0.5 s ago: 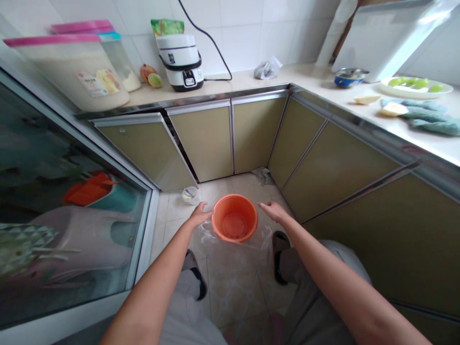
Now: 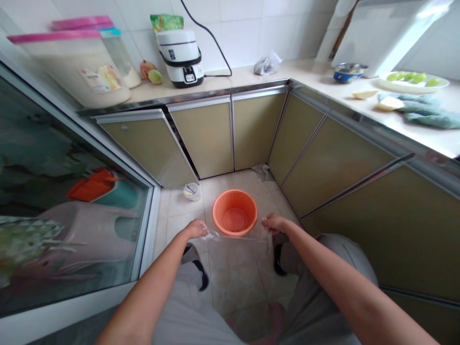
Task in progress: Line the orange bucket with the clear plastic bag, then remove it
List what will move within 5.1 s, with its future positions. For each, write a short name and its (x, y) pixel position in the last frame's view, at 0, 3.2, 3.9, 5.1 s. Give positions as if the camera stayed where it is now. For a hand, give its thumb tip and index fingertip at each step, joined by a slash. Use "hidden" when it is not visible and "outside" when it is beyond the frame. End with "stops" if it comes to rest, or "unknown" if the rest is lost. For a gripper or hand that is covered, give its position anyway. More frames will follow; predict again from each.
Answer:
clear plastic bag: (236, 247) (304, 281) (246, 221) (210, 196)
right hand: (257, 225)/(264, 226) (266, 173)/(271, 182) (282, 166)/(285, 171) unknown

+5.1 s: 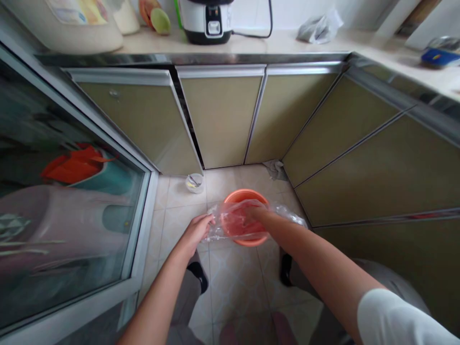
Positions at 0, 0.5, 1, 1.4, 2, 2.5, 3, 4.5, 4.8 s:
clear plastic bag: (246, 222) (241, 205) (245, 209) (245, 210) (242, 212) (241, 211) (242, 211) (244, 214) (245, 215)
left hand: (217, 213)/(213, 223) (216, 204)/(215, 210) (215, 203)/(210, 198) (242, 218)/(249, 220) (218, 229)/(229, 197) (217, 218)/(222, 190) (216, 194)/(215, 183) (220, 220)/(221, 218) (220, 232)/(222, 233)

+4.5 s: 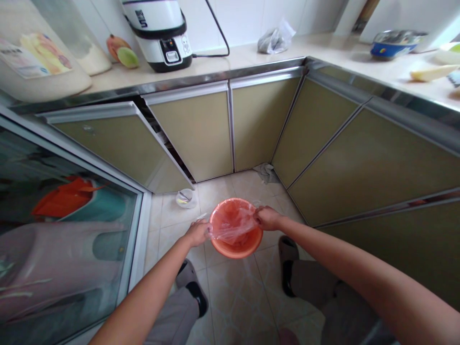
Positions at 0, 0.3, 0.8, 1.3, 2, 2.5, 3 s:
clear plastic bag: (234, 225) (234, 226) (235, 227) (236, 227) (234, 228) (236, 231) (240, 258)
left hand: (210, 234)/(211, 233) (209, 248)/(211, 248) (214, 261)/(219, 263) (215, 264)/(217, 267) (226, 245)/(219, 245) (221, 255)/(222, 257) (230, 293)/(218, 309)
right hand: (259, 223)/(259, 223) (266, 233)/(264, 234) (269, 239)/(271, 241) (268, 236)/(269, 239) (250, 239)/(253, 237) (260, 251)/(260, 247) (284, 292)/(300, 312)

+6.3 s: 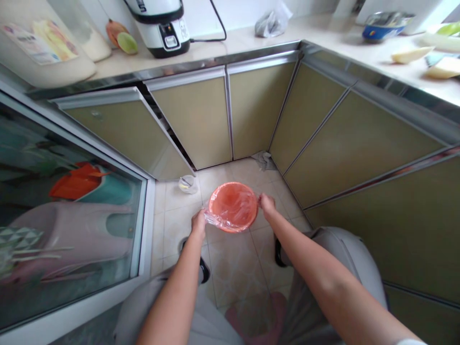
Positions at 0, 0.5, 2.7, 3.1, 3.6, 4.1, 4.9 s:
clear plastic bag: (231, 208) (232, 206) (278, 340) (239, 275) (236, 246) (236, 242) (241, 248)
left hand: (207, 208)/(208, 211) (204, 198)/(209, 201) (201, 273)/(187, 237) (207, 237)/(205, 229) (201, 231)/(198, 233) unknown
right hand: (260, 195)/(260, 198) (253, 178)/(255, 179) (328, 262)/(323, 259) (278, 232)/(289, 234) (278, 223)/(283, 220) (276, 213)/(276, 207) (272, 260)/(280, 262)

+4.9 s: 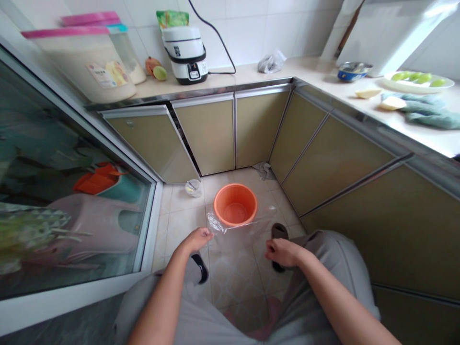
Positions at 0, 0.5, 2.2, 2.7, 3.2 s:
clear plastic bag: (239, 233) (239, 233) (233, 237) (222, 131) (224, 205)
left hand: (217, 232)/(208, 238) (178, 207)/(191, 233) (205, 223)/(206, 222) (127, 39)/(162, 52) (223, 226)/(218, 230)
right hand: (266, 252)/(273, 254) (312, 187)/(303, 213) (263, 204)/(264, 211) (280, 40)/(277, 50) (254, 219)/(258, 224)

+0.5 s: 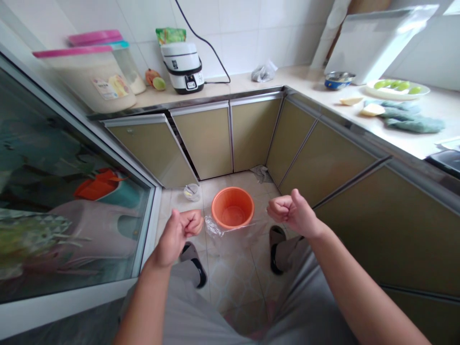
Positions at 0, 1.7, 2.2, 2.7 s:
clear plastic bag: (236, 238) (229, 239) (213, 140) (218, 208)
left hand: (175, 210)/(187, 234) (202, 226)/(203, 225) (130, 64)/(160, 74) (219, 229)/(214, 232)
right hand: (295, 189)/(290, 214) (258, 207)/(259, 213) (262, 62)/(260, 70) (248, 221)/(252, 226)

